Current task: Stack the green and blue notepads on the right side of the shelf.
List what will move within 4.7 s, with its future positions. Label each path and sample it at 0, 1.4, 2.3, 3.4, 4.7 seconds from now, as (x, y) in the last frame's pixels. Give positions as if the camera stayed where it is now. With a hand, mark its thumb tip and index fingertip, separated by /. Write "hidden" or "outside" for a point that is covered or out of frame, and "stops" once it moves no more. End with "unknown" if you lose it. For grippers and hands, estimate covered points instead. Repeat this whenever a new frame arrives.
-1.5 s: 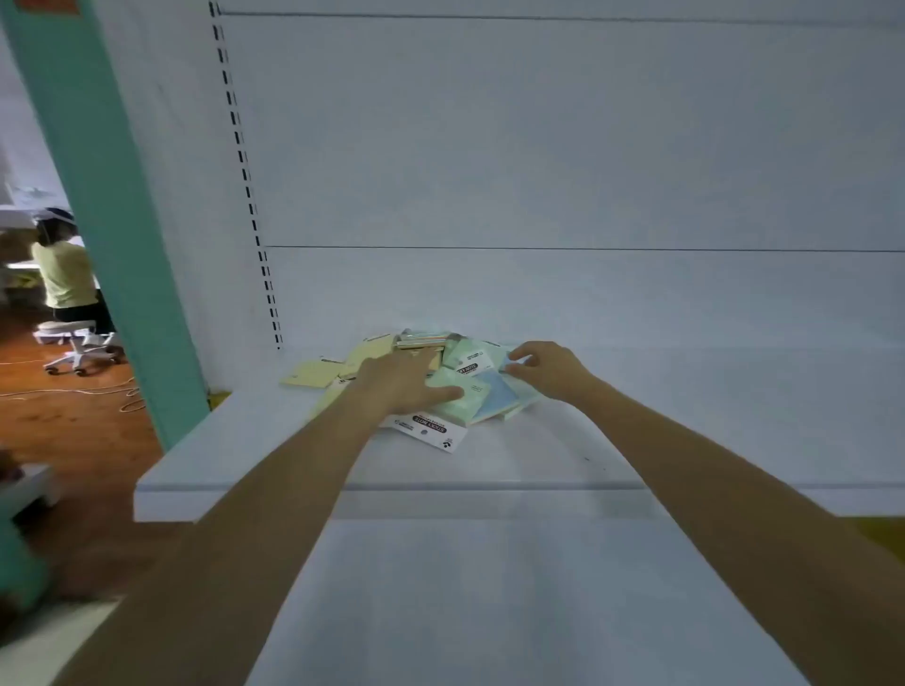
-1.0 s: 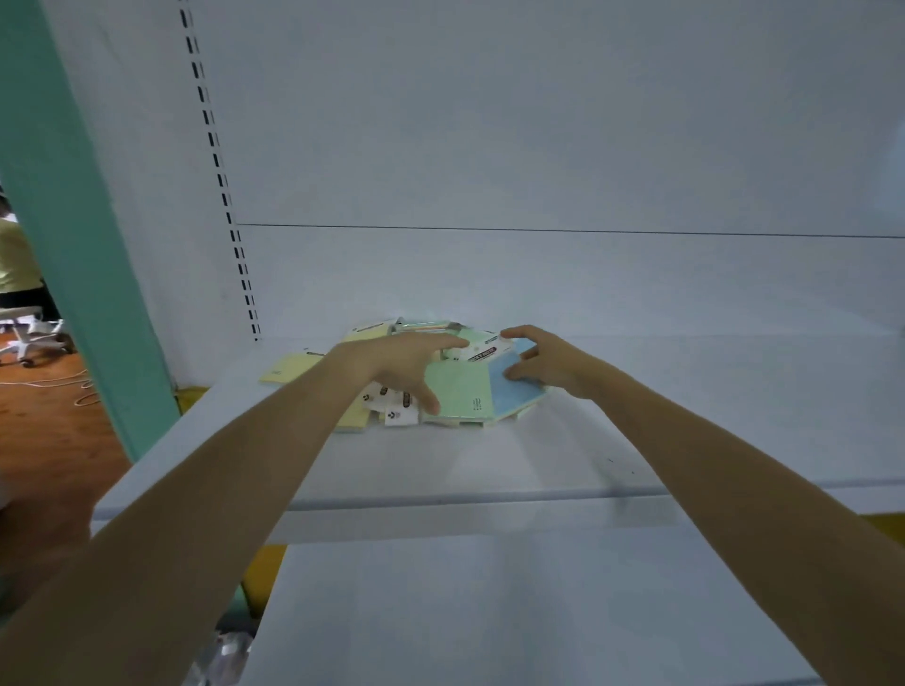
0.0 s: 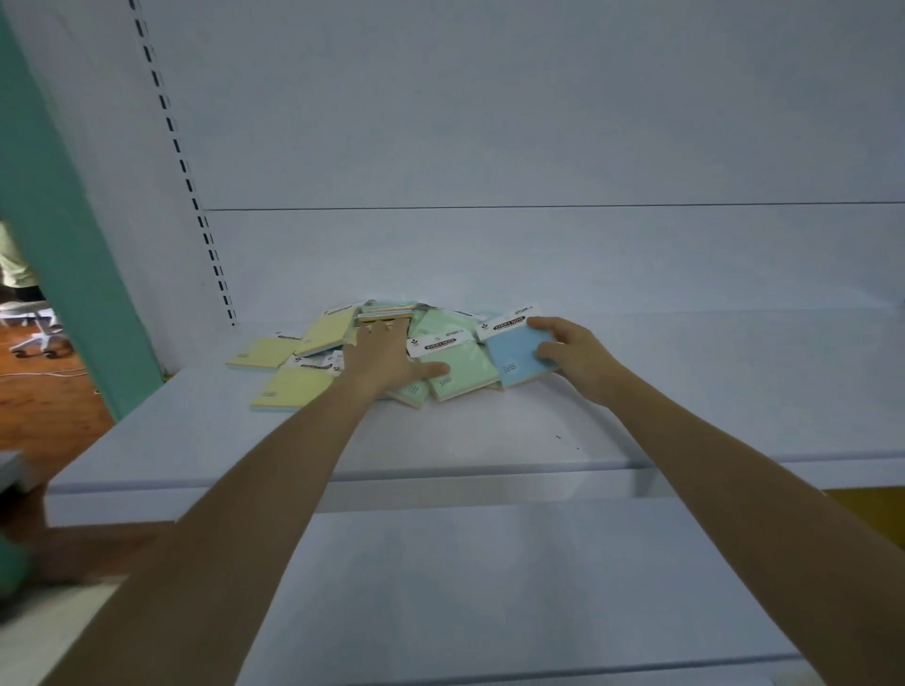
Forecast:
green notepad: (458, 365) (800, 305) (843, 309) (846, 321) hidden
blue notepad: (518, 351) outside outside outside hidden
left hand: (458, 371)/(411, 324) (814, 323)/(775, 277) (868, 317)/(815, 289) (854, 315)/(811, 303) (438, 326)/(424, 305)
right hand: (537, 352)/(526, 325) outside outside outside (499, 321)/(494, 302)

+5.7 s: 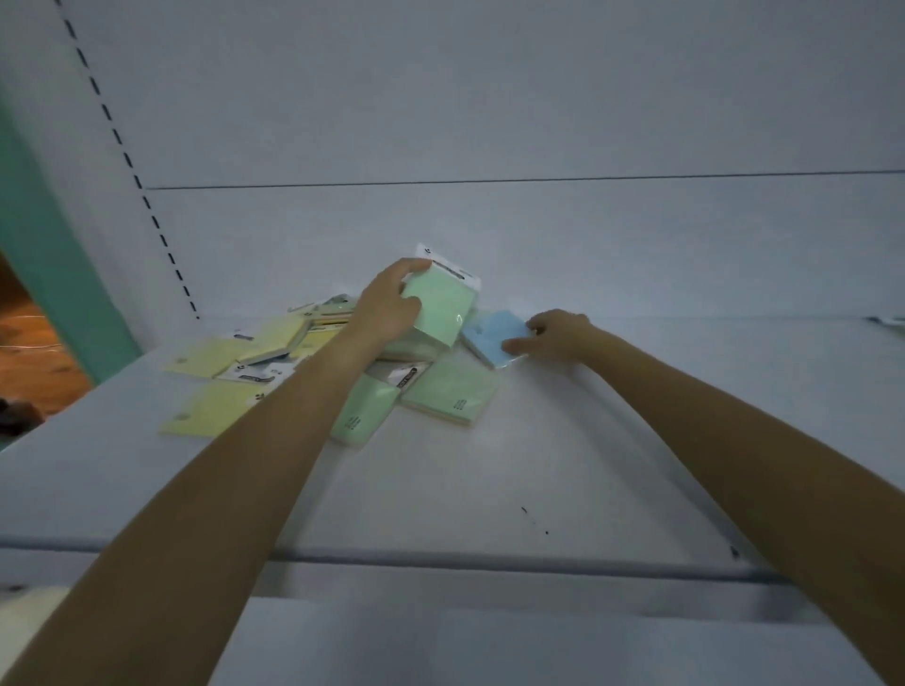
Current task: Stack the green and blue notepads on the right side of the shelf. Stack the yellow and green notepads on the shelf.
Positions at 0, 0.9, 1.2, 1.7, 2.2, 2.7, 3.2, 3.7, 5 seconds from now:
green notepad: (438, 301) (464, 299) (589, 303) outside outside outside outside outside outside
blue notepad: (495, 337) (550, 309) (719, 323) outside outside outside outside outside outside
left hand: (409, 297)/(429, 259) (439, 309)/(445, 273) (550, 321)/(564, 276) (894, 338)/(901, 286) outside outside/(900, 317) outside (904, 333)/(853, 308) (314, 329)/(300, 305)
right hand: (504, 343)/(527, 338) (583, 320)/(574, 276) (761, 340)/(759, 286) outside outside outside outside outside (408, 332)/(430, 304)

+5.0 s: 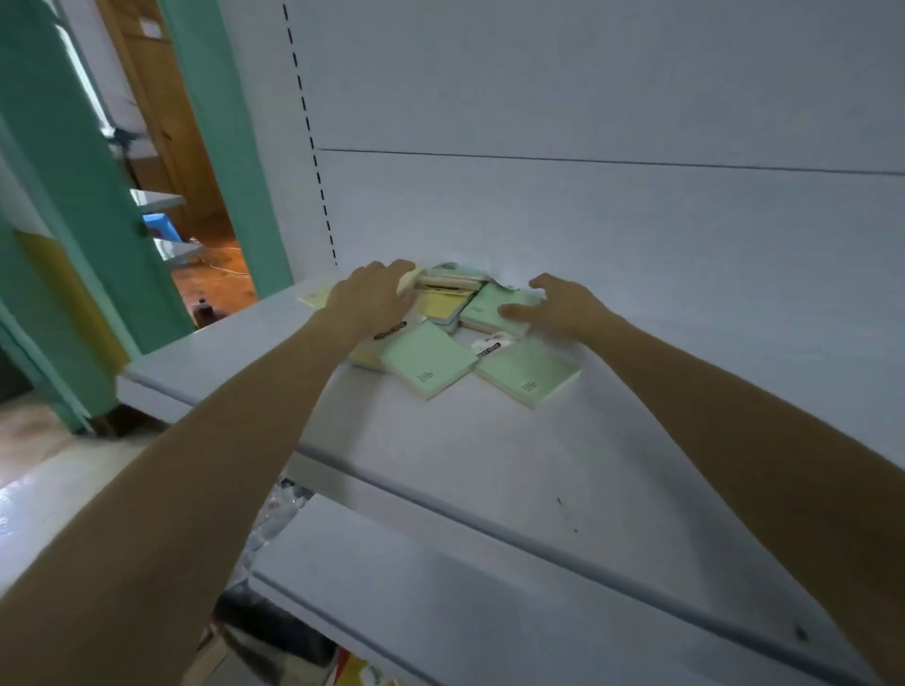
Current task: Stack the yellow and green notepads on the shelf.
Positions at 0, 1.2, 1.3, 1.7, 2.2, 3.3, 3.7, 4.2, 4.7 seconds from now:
yellow notepad: hidden (394, 277) (391, 275) (415, 230) (789, 349) outside outside outside outside
green notepad: (498, 307) (534, 300) (533, 300) (582, 281) outside outside outside outside outside
left hand: (414, 287)/(409, 265) (391, 292)/(404, 238) (377, 285)/(402, 236) (401, 242)/(408, 177) (744, 361)/(784, 278) outside outside outside outside
right hand: (499, 307)/(531, 285) (547, 301)/(544, 270) (553, 299)/(543, 265) (622, 306)/(624, 232) outside outside outside outside outside

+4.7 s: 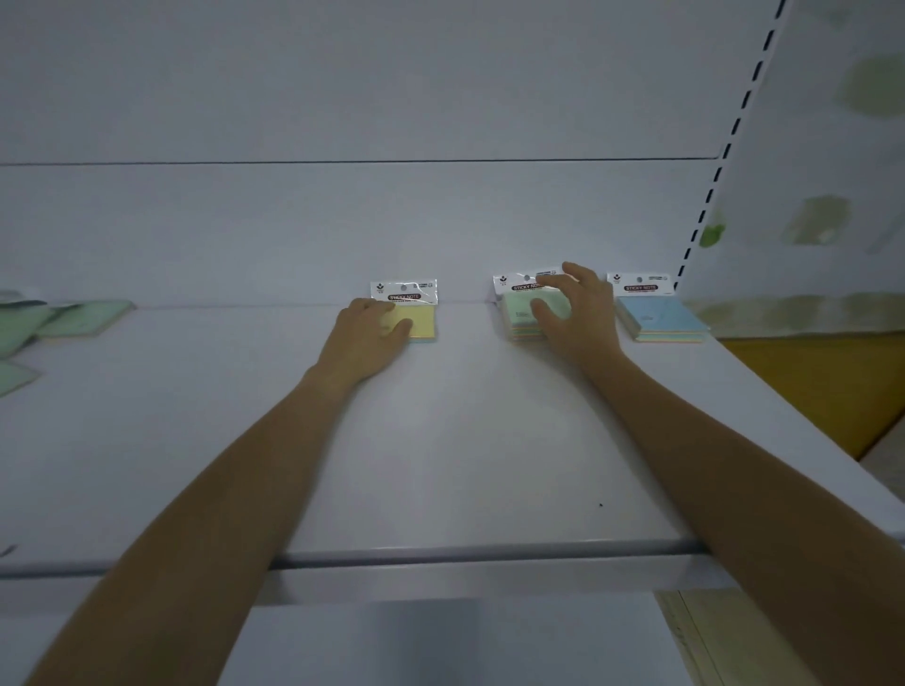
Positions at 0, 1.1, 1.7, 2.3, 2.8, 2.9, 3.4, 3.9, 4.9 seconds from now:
yellow notepad: hidden hidden hidden outside outside outside outside (26, 300) (389, 303)
green notepad: (10, 328) (10, 328) (17, 324) (21, 322) (20, 319) (20, 321) outside (132, 342) (549, 313)
left hand: (405, 322)/(390, 305) outside outside outside outside outside outside outside (352, 297)/(368, 258)
right hand: (536, 302)/(538, 282) outside/(26, 310) outside/(40, 292) (15, 322)/(34, 294) (38, 317)/(42, 291) (42, 322)/(43, 296) (43, 313)/(32, 262) (189, 346)/(183, 289) (597, 333)/(589, 278)

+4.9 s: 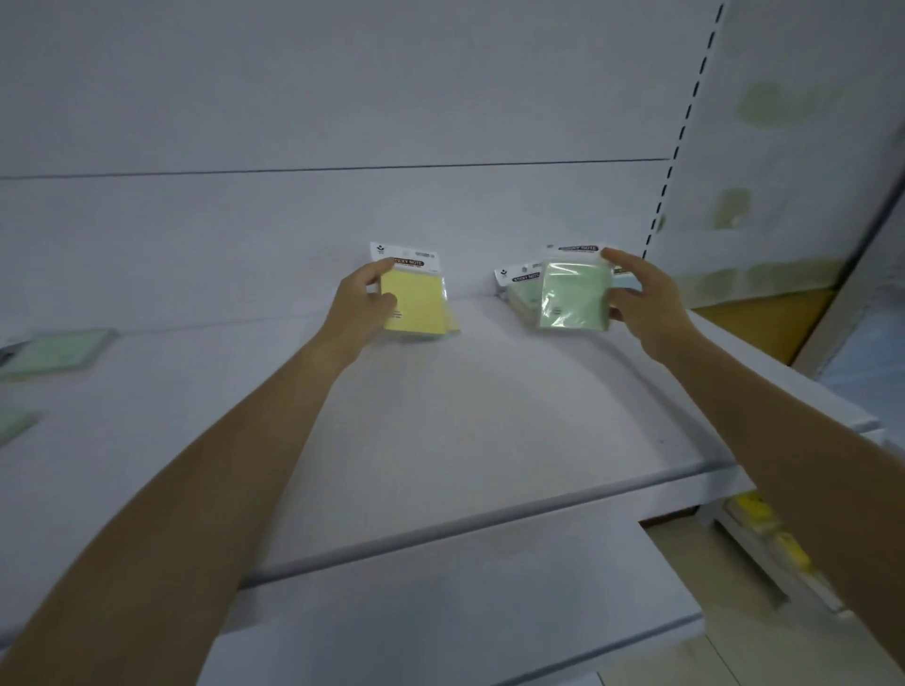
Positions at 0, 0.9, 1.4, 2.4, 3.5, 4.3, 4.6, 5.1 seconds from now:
yellow notepad: (414, 301) (430, 313) (433, 314) (401, 314) (401, 314) (401, 314) (401, 314) hidden
green notepad: (574, 294) (541, 281) (529, 291) stops
yellow notepad: outside outside outside outside outside outside outside (219, 324)
green notepad: (59, 351) (59, 351) (59, 351) (59, 351) (88, 363) (80, 316) (138, 329) (409, 350)
left hand: (385, 298)/(391, 260) (426, 312)/(403, 301) (427, 305)/(403, 295) outside outside outside outside (166, 337)/(175, 289)
right hand: (612, 308)/(598, 262) (568, 270)/(554, 248) (568, 251)/(558, 233) outside (40, 379)/(68, 331) (83, 321)/(43, 283) (133, 346)/(123, 292) (433, 373)/(422, 317)

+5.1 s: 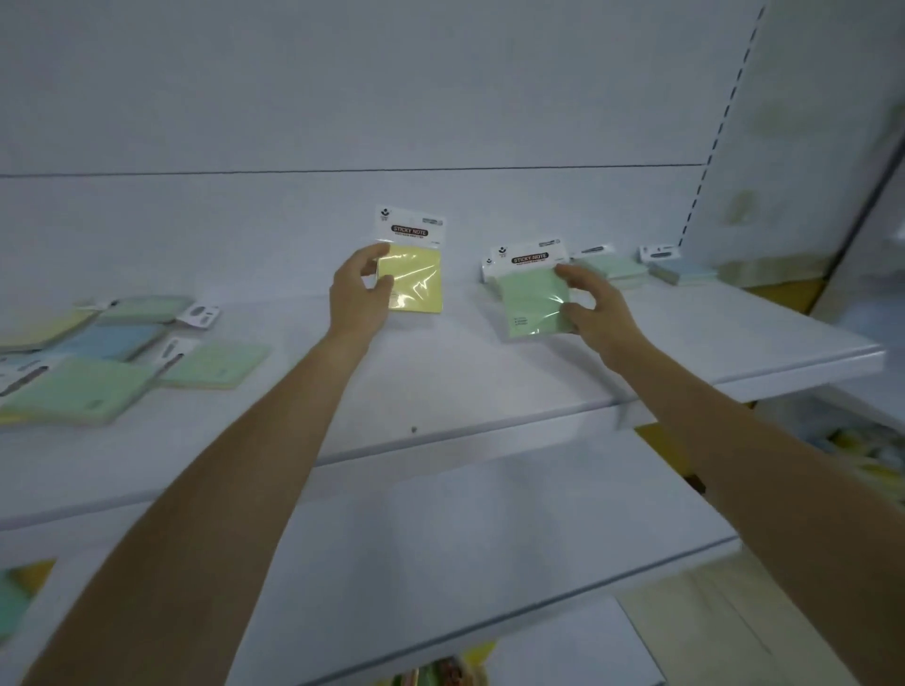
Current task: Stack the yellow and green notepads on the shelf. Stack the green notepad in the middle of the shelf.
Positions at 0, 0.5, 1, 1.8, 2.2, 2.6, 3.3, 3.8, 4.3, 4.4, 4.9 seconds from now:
yellow notepad: (410, 277) (527, 265) (521, 274) (519, 279) stops
green notepad: (534, 301) (641, 287) (629, 249) (591, 264) (603, 259) (603, 259) hidden hidden hidden hidden hidden
green notepad: (146, 308) (146, 308) (146, 308) (146, 308) (146, 308) (146, 308) (146, 308) (146, 308) (171, 313) (172, 313) (142, 275)
left hand: (384, 283)/(387, 249) (510, 269)/(505, 246) (512, 270)/(504, 260) (504, 275)/(502, 272) (488, 269)/(475, 262) (305, 312)/(292, 301) (98, 315)/(96, 302) (116, 298)/(122, 286) (152, 311)/(162, 298) (154, 311)/(164, 295) (113, 267)/(119, 247)
right hand: (568, 310)/(556, 271) (683, 298)/(669, 262) (666, 258)/(654, 224) (625, 248)/(610, 241) (582, 240)/(562, 229) (404, 298)/(382, 280) (229, 300)/(215, 279) (171, 322)/(172, 290) (223, 316)/(232, 286) (226, 319)/(235, 288) (206, 338)/(203, 314)

